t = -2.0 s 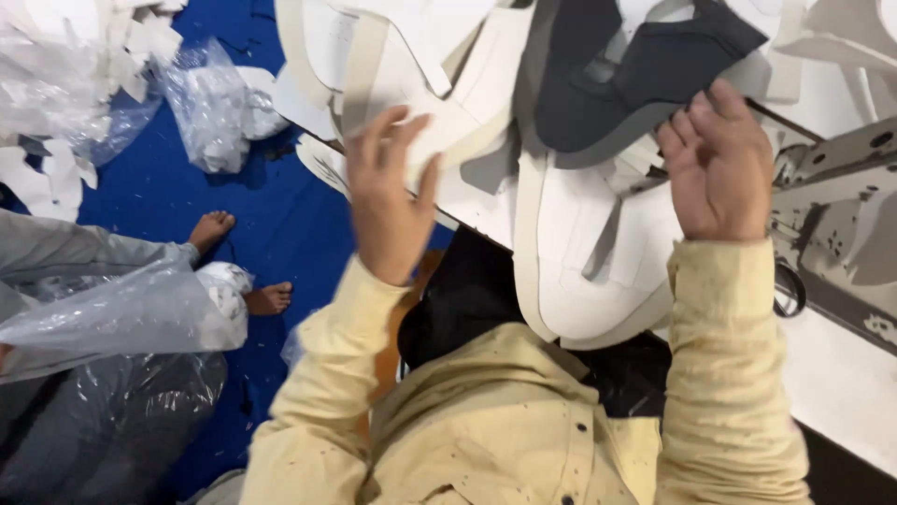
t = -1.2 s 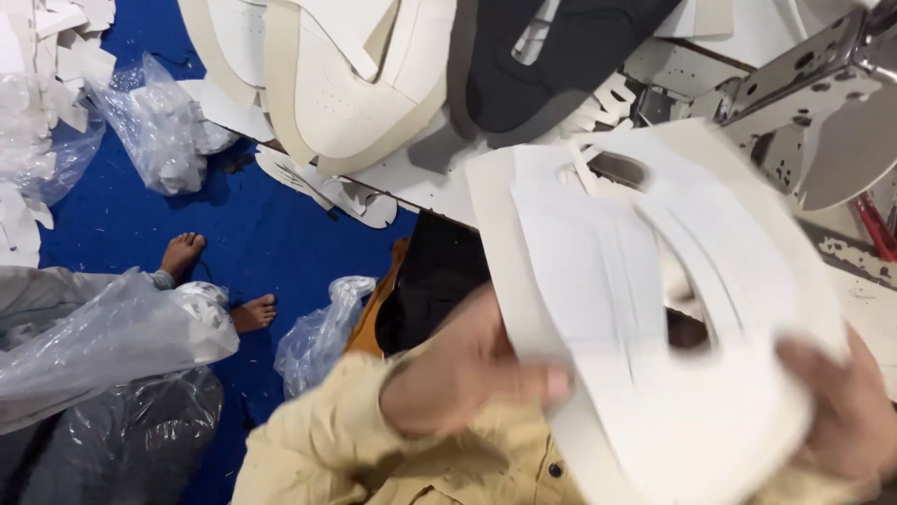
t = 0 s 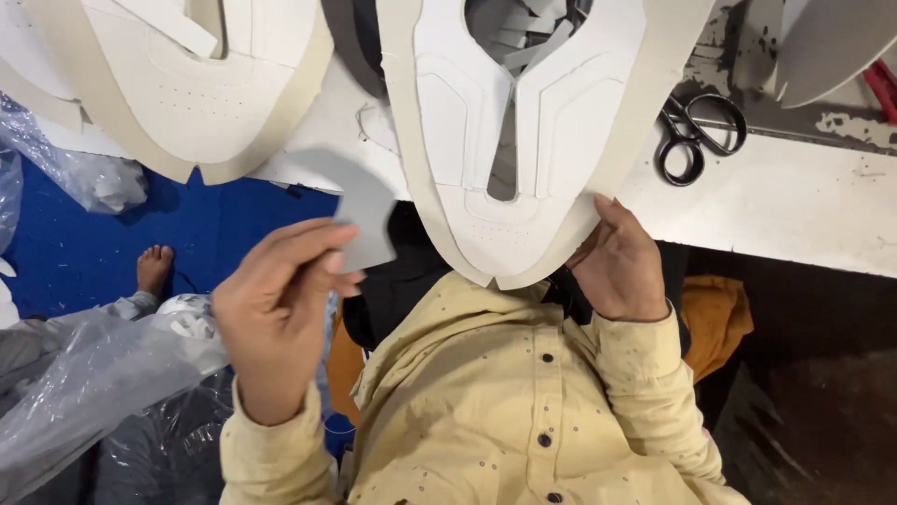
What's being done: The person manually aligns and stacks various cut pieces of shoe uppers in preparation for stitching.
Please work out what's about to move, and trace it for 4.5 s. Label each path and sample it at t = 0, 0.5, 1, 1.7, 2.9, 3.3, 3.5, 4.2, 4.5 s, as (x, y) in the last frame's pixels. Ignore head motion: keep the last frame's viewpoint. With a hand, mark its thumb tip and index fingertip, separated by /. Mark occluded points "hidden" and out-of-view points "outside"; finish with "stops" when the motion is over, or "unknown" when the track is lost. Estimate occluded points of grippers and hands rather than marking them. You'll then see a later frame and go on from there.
white shoe upper with cream border: (540, 105) (521, 97) (519, 104) (520, 106) (521, 113) (516, 119) (518, 120) (522, 120) (515, 120)
grey L-shaped overlay piece: (353, 203) (570, 140) (562, 145) (560, 157) (559, 167) (555, 169) (556, 168) (559, 170) (551, 172)
left hand: (337, 248)/(346, 226) (522, 209)/(537, 187) (523, 211)/(534, 188) (502, 213)/(519, 193) (493, 235)/(489, 208) (491, 233)/(486, 213) stops
right hand: (607, 198)/(571, 179) (611, 192)/(572, 175) (609, 191)/(572, 175) (610, 197)/(578, 168) (577, 200)/(569, 170) (572, 201)/(566, 169) (573, 201)/(567, 169) (575, 202)/(568, 170) (616, 189)/(574, 166)

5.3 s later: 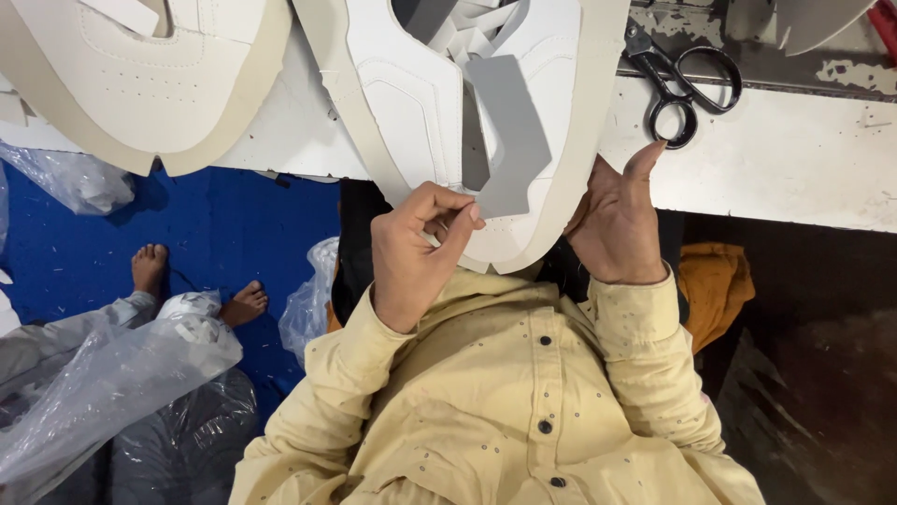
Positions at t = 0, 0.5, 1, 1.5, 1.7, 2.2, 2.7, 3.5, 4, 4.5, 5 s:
white shoe upper with cream border: (455, 91) (481, 91) (487, 89) (501, 87) (504, 86) (502, 89) (498, 92) (502, 91) (501, 94) stops
grey L-shaped overlay piece: (516, 140) (538, 143) (544, 134) (558, 133) (560, 131) (560, 123) (564, 122) (568, 119) (567, 121) (569, 123) (577, 124)
left hand: (475, 209)/(471, 209) (487, 209)/(487, 210) (492, 200)/(488, 201) (480, 206)/(468, 197) (489, 223)/(474, 178) (502, 191)/(484, 169) (497, 186)/(490, 175) (494, 200)/(499, 173) (503, 199)/(496, 180) stops
right hand: (665, 145)/(548, 134) (661, 145)/(549, 133) (571, 204)/(554, 143) (548, 198)/(555, 142) (551, 195)/(557, 141) (551, 188)/(555, 145) (554, 186)/(554, 148) (558, 184)/(559, 143) (551, 191)/(556, 151) (553, 191)/(557, 151) (554, 197)/(563, 155)

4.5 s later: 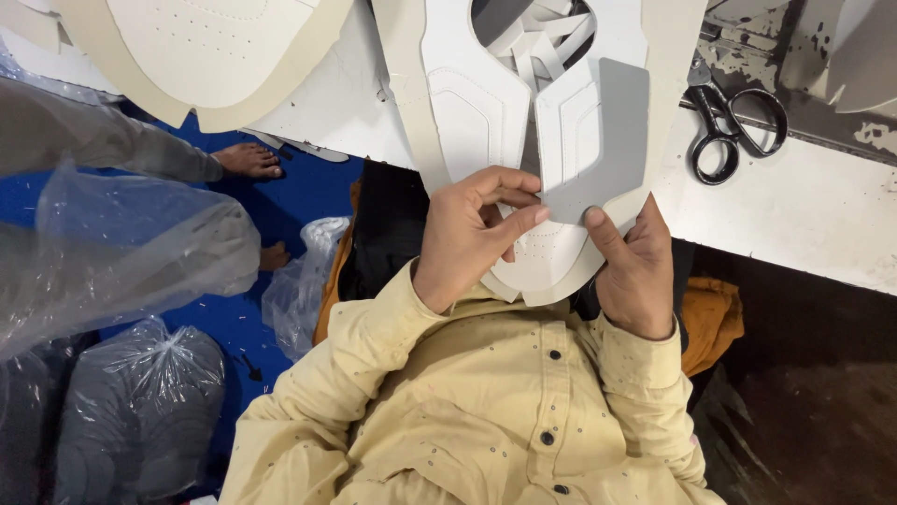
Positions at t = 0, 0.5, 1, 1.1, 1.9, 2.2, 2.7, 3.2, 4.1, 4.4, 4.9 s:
white shoe upper with cream border: (555, 109) (554, 113) (547, 120) (541, 122) (547, 126) (548, 124) (575, 161) (575, 175) (569, 183) stops
grey L-shaped overlay piece: (619, 147) (628, 150) (622, 164) (613, 164) (614, 175) (619, 173) (630, 211) (626, 226) (621, 240) stops
left hand: (543, 211)/(539, 189) (548, 215)/(537, 186) (545, 216)/(531, 212) (540, 219)/(529, 214) (549, 232)/(541, 220) (550, 229)/(540, 219) (554, 249)/(540, 243) (546, 259)/(533, 248) (540, 260)/(526, 249) stops
right hand: (591, 211)/(599, 173) (591, 217)/(603, 177) (614, 228)/(608, 190) (624, 227)/(608, 189) (637, 232)/(608, 200) (624, 241)/(609, 198) (616, 233)/(627, 199) (616, 223)/(625, 200) (628, 231)/(621, 209) stops

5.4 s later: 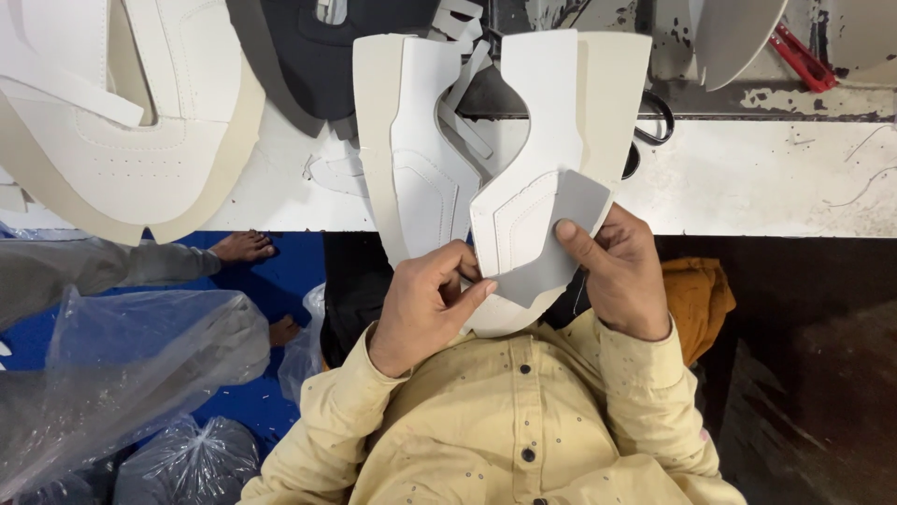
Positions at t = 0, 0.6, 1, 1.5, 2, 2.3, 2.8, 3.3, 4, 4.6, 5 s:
white shoe upper with cream border: (498, 199) (482, 182) (481, 180) (482, 181) (484, 182) (482, 183) (480, 184) (493, 185) (486, 179) stops
grey L-shaped overlay piece: (561, 243) (553, 222) (552, 222) (552, 222) (554, 223) (560, 226) (560, 224) (566, 224) (563, 223) stops
left hand: (493, 285)/(477, 278) (486, 277)/(474, 241) (487, 274)/(477, 242) (488, 273)/(479, 240) (489, 274)/(478, 240) (490, 276)/(480, 245) (490, 276)/(480, 248) (463, 269)/(478, 236) (494, 282)/(474, 230) (486, 278)/(477, 246) (486, 279)/(474, 247)
right hand: (563, 226)/(552, 208) (565, 193)/(549, 175) (582, 228)/(565, 162) (550, 244)/(555, 159) (555, 238)/(557, 163) (560, 239)/(556, 164) (558, 235)/(553, 162) (565, 233)/(564, 173) stops

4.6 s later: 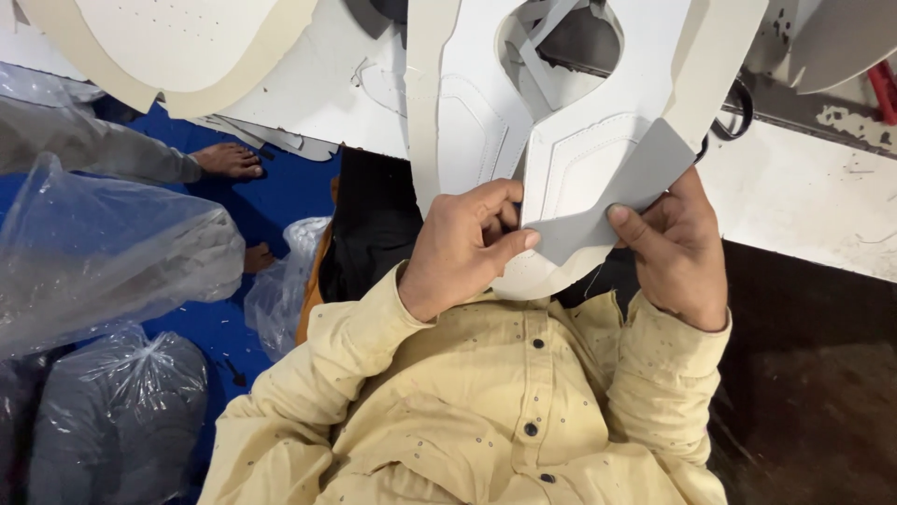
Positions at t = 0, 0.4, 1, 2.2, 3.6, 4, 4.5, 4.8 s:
left hand: (536, 237)/(533, 202) (535, 238)/(528, 203) (533, 237)/(532, 206) (535, 244)/(530, 221) (538, 243)/(531, 221) (521, 231)/(529, 194) (532, 233)/(527, 202) (523, 235)/(519, 195)
right hand: (614, 210)/(641, 143) (618, 209)/(643, 148) (617, 208)/(637, 151) (651, 188)/(623, 177) (601, 213)/(618, 161) (610, 201)/(625, 158) stops

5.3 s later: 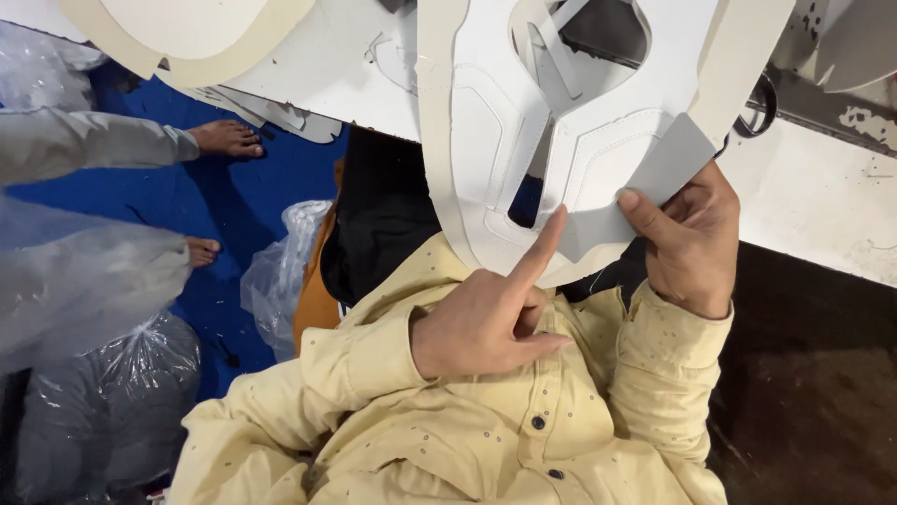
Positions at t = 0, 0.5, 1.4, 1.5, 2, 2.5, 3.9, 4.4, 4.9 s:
white shoe upper with cream border: (577, 129) (576, 129) (584, 116) (584, 112) (579, 116) (579, 117) (572, 125) (567, 115) (565, 111)
left hand: (562, 347)/(552, 203) (602, 373)/(587, 316) (534, 242)/(540, 176) (544, 242)/(542, 178) (555, 223)/(549, 199) (556, 223)/(550, 205) (554, 217)/(547, 216) (560, 217)/(552, 215) (562, 216)/(547, 207)
right hand: (625, 194)/(646, 151) (626, 195)/(648, 148) (627, 179)/(664, 131) (627, 181)/(668, 131) (623, 185)/(663, 133) (624, 186)/(665, 139) (618, 245)/(644, 165) (636, 251)/(648, 164) (633, 269)/(644, 172)

